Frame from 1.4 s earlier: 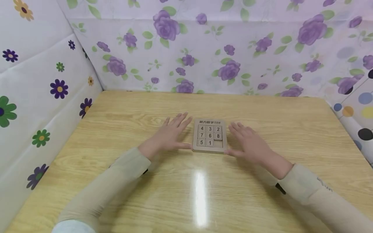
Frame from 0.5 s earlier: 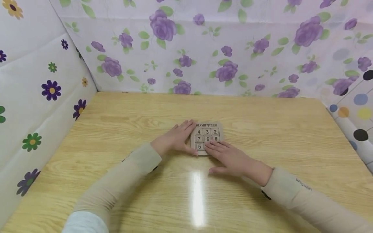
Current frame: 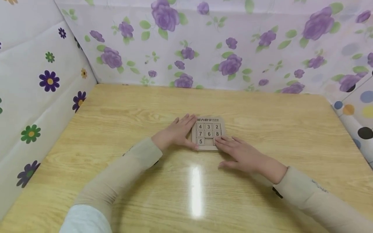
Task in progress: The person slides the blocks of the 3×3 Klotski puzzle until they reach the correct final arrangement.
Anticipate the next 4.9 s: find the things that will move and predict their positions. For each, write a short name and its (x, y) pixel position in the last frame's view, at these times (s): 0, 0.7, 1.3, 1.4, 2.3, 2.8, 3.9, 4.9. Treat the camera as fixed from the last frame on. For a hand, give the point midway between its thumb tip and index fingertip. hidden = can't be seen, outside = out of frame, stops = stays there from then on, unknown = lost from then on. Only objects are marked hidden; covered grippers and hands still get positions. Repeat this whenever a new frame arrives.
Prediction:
wooden number 3 tile: (209, 127) (209, 127) (209, 127) (209, 127) (209, 127) hidden (209, 127) (201, 127)
wooden number 5 tile: (200, 141) (201, 141) (209, 141) stops
wooden number 7 tile: (200, 134) (200, 134) (200, 134) (200, 134) (201, 139) stops
right hand: (214, 152) (200, 151) (206, 152) (207, 152) (199, 148) (197, 141) (206, 137) (205, 136)

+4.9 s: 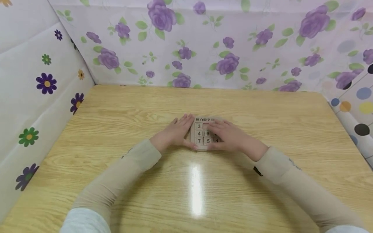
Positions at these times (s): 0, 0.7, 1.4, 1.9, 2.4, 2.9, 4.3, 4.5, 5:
wooden number 1 tile: (217, 141) (217, 141) (217, 141) (217, 141) (217, 141) (216, 134) stops
wooden number 5 tile: (208, 141) (208, 141) (208, 141) (208, 141) (208, 141) (208, 141) (216, 141) hidden hidden
wooden number 7 tile: (199, 141) (199, 141) (199, 141) (199, 141) (199, 141) (199, 141) (199, 141) (200, 141) (208, 141)
right hand: (204, 136) (209, 135) (212, 141) (212, 139) (214, 145) (214, 145) (209, 148) (200, 150) (205, 151)

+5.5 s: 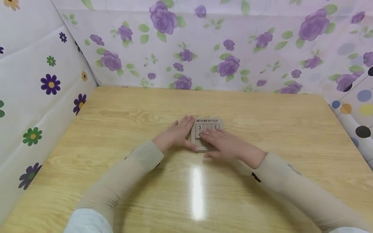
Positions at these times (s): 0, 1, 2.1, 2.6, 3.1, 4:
wooden number 2 tile: (207, 127) hidden (208, 128) (200, 128) stops
wooden number 3 tile: (199, 127) (200, 128) (200, 135) stops
wooden number 4 tile: (200, 135) (199, 142) stops
wooden number 8 tile: (216, 127) hidden hidden hidden (215, 128) (208, 128)
right hand: (201, 144) (197, 137) (203, 138) (196, 138) (210, 136) (209, 139)

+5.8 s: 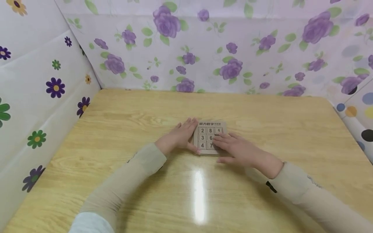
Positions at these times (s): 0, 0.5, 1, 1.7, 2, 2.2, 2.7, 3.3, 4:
wooden number 3 tile: (202, 138) (202, 138) (203, 138) (210, 138) stops
wooden number 6 tile: (211, 138) (219, 138) hidden hidden hidden hidden hidden hidden hidden
right hand: (212, 150) (216, 148) (203, 147) (207, 147) (208, 149) (203, 153) (201, 150) (200, 140) (202, 148)

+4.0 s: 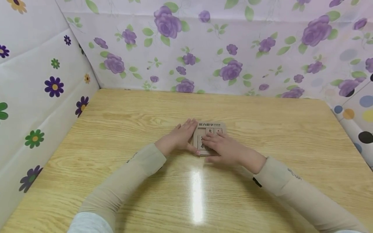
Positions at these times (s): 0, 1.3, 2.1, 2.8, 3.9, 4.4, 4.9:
wooden number 1 tile: (219, 131) (218, 132) (210, 131) stops
wooden number 2 tile: (202, 138) (202, 138) (202, 138) (202, 138) (202, 138) (204, 139) (211, 139)
wooden number 3 tile: (211, 139) (211, 139) (211, 139) (211, 139) (219, 139) hidden hidden
right hand: (201, 148) (211, 140) (210, 143) (214, 141) (213, 147) (203, 147) (207, 145)

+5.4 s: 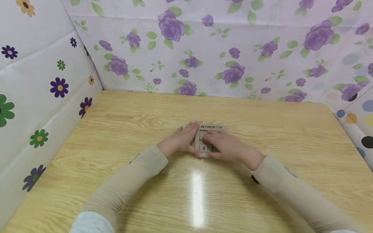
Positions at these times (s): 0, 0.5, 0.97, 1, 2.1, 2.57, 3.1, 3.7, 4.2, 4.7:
wooden number 1 tile: (212, 134) (212, 134) (207, 133) (206, 133) (204, 134) (204, 134) (204, 134) (204, 134) (204, 133) (204, 141)
wooden number 8 tile: (204, 137) (204, 140) (204, 141) (204, 141) (204, 141) (204, 141) (204, 141) (212, 141) hidden hidden
right hand: (201, 145) (204, 146) (204, 143) (203, 143) (211, 147) (212, 143) (209, 149) (212, 151) (201, 144) (200, 153)

